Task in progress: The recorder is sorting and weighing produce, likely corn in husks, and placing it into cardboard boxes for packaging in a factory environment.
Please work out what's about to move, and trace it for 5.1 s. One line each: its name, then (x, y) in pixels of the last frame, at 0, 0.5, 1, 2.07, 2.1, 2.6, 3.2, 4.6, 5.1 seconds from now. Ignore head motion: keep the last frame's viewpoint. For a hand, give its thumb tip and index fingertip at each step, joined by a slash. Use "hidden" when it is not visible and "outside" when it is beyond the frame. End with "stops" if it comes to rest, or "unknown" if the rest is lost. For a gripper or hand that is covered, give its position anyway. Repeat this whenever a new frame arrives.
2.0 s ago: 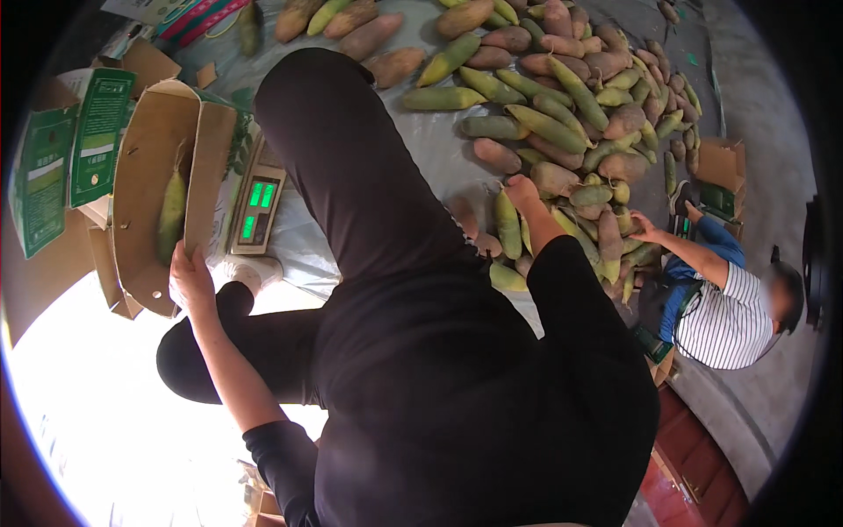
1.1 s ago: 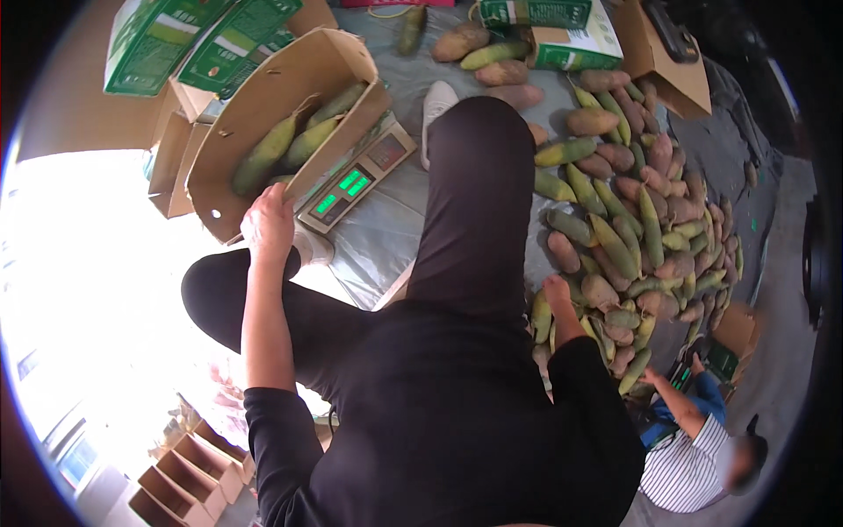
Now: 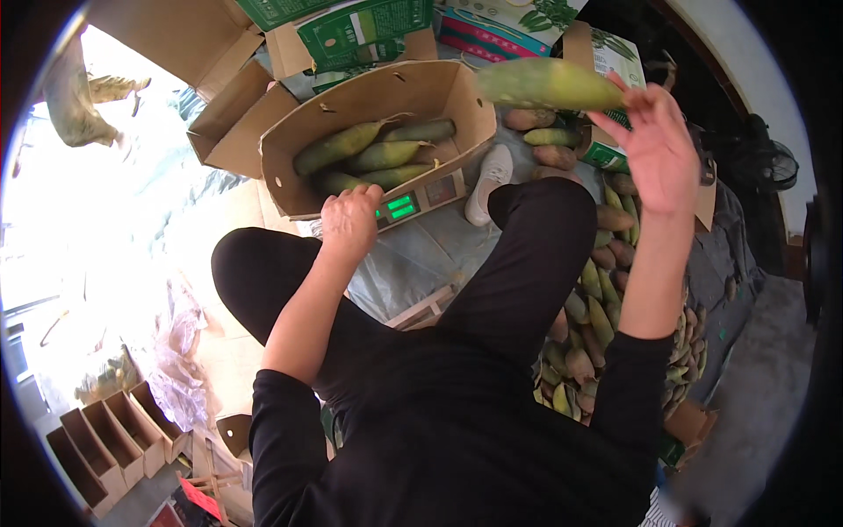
open cardboard carton of green radishes: (375, 136) (370, 142) (392, 141) (395, 138) (394, 140) (392, 136) (382, 139) (394, 141) (388, 137)
long pale green radish: (547, 84) (456, 142) hidden hidden hidden hidden hidden hidden hidden
long dark green radish: hidden hidden hidden (603, 350) (602, 347) (595, 353) (580, 261) (405, 128) (405, 128)
left hand: (366, 210)/(371, 203) (366, 204)/(372, 200) (367, 199)/(369, 184) (352, 199)/(353, 186) (354, 199)/(355, 186) (360, 203)/(360, 190) (364, 204)/(366, 191) (366, 197)/(366, 183) (358, 193)/(357, 183)
right hand: (665, 102)/(645, 95) (455, 89)/(436, 79) (611, 206)/(607, 195) (588, 314)/(594, 302) (587, 316)/(594, 303) (580, 322)/(587, 310) (602, 249)/(615, 236) (587, 277)/(590, 273) (544, 315)/(548, 312)

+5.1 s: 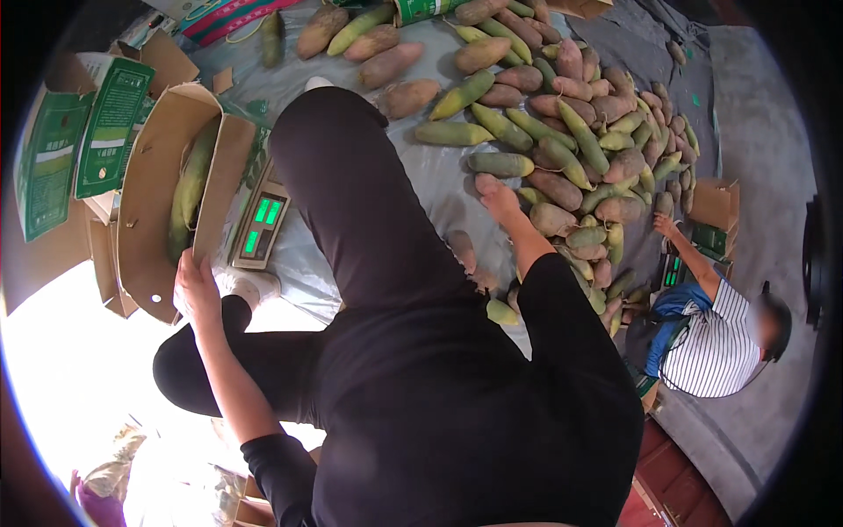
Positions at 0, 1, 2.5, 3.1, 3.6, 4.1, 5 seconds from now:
plump yellow-green radish: (461, 96) (469, 97) (79, 175) (196, 217) stops
left hand: (202, 258)/(196, 251) (210, 260)/(201, 254) (207, 272)/(196, 264) (208, 274)/(198, 266) (176, 281)/(166, 270) (133, 300)/(123, 298) (151, 286)/(156, 282)
right hand: (479, 194)/(482, 188) (451, 123)/(447, 118) unknown

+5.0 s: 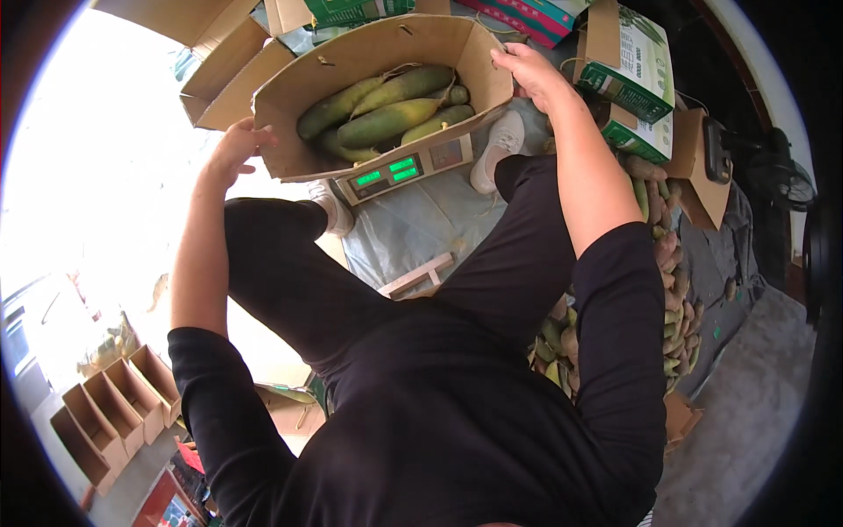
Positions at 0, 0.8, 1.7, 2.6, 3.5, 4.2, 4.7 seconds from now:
open cardboard carton of green radishes: (382, 100) (376, 97) (316, 102) (243, 328) (251, 330) (247, 329) (246, 345)
long dark green radish: (404, 87) (399, 88) (354, 95) (263, 293) hidden hidden hidden
plump yellow-green radish: (389, 121) (382, 122) (329, 131) (252, 329) (270, 317) hidden hidden
left hand: (271, 126)/(272, 127) (277, 130)/(276, 133) (226, 133)/(230, 142) (214, 347)/(214, 352) (257, 236)/(243, 226) (298, 285)/(283, 272) (299, 306)/(295, 299)
right hand: (491, 49)/(494, 48) (477, 63)/(481, 58) (436, 39)/(439, 37) (264, 306)/(274, 274) (300, 103)/(297, 96) (412, 126)/(412, 113) (417, 138)/(412, 123)

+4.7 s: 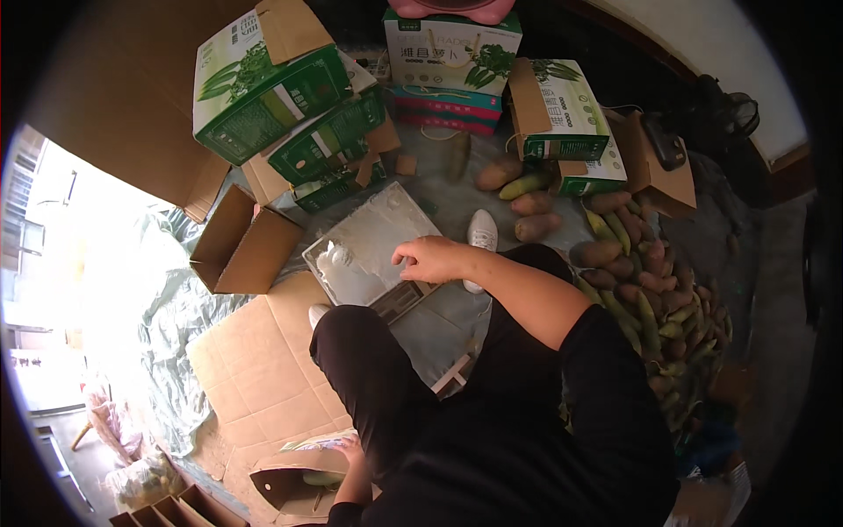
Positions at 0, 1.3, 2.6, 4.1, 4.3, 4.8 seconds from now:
open cardboard carton of green radishes: (303, 477) (336, 483) stops
green and white carton with yellow handles: (557, 108) (557, 108) (568, 113) (405, 230) (414, 222) (370, 244)
left hand: (344, 435)/(339, 429) (371, 262)/(367, 243) (373, 272)/(372, 250) (327, 275)/(322, 252) (315, 263)/(308, 239) (365, 301)/(357, 266)
right hand: (405, 277)/(398, 264) (434, 204)/(422, 192) (564, 152)/(563, 153) (433, 209)/(411, 197) (457, 222)/(448, 225) (380, 283)/(375, 276)

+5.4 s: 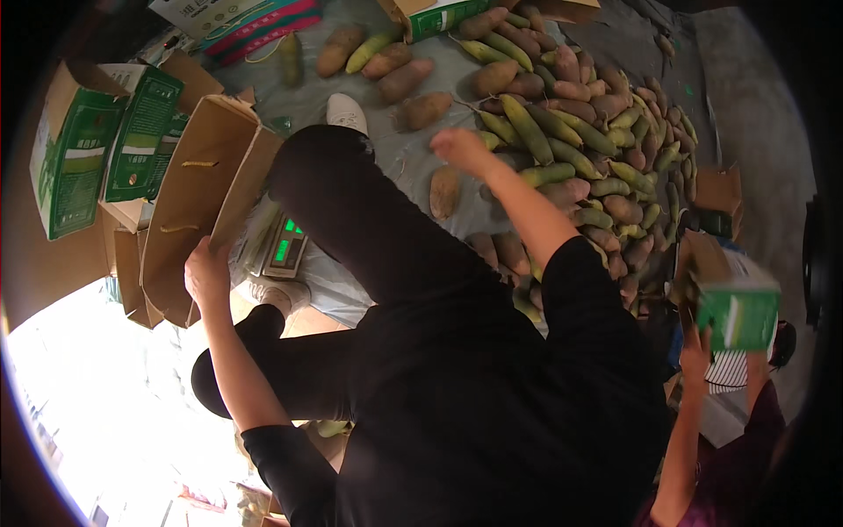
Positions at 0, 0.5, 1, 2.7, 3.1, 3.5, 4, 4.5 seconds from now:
large reddish radish: (564, 194) (564, 194) (564, 194) (564, 194) (564, 194) (564, 194) (565, 192) (543, 181)
left hand: (224, 247)/(211, 239) (221, 258)/(210, 253) (226, 261)/(215, 256) (228, 248)/(215, 240) (228, 246)/(216, 244) (237, 237)/(225, 233) (227, 246)/(216, 243) (232, 248)/(216, 241)
right hand: (437, 151)/(433, 149) (438, 205)/(458, 189) (429, 201)/(449, 191) (200, 206)/(190, 198) (350, 95)/(345, 87) (496, 182)/(499, 176) (549, 198)/(545, 187) (539, 198)/(548, 172)

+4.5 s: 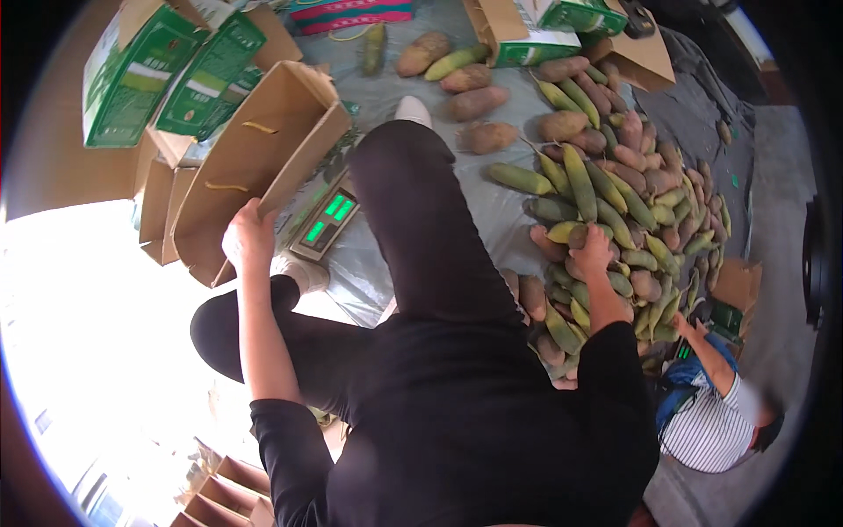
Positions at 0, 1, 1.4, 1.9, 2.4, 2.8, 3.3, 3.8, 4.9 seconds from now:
green and white carton with yellow handles: (257, 169) (254, 189) (257, 177) (266, 164) (264, 168) stops
large reddish radish: (582, 238) (258, 128) hidden hidden hidden hidden (269, 187) (269, 187) hidden
small reddish radish: (510, 286) (510, 286) (510, 286) (510, 286) (510, 286) (500, 277) (503, 232) (503, 168) hidden
left hand: (273, 216)/(258, 204) (284, 214)/(276, 212) (275, 211)/(271, 209) (277, 207)/(261, 198) (273, 206)/(258, 202) (271, 212)/(258, 206) (276, 214)/(263, 208) (279, 211)/(270, 212) (273, 207)/(258, 200)
right hand: (573, 253)/(588, 231) (254, 148)/(247, 98) (245, 192)/(238, 169) (523, 148)/(522, 138) (526, 287)/(537, 274) (502, 291)/(510, 274) (505, 279)/(513, 266) (499, 177)/(513, 152) (544, 227)/(550, 215)

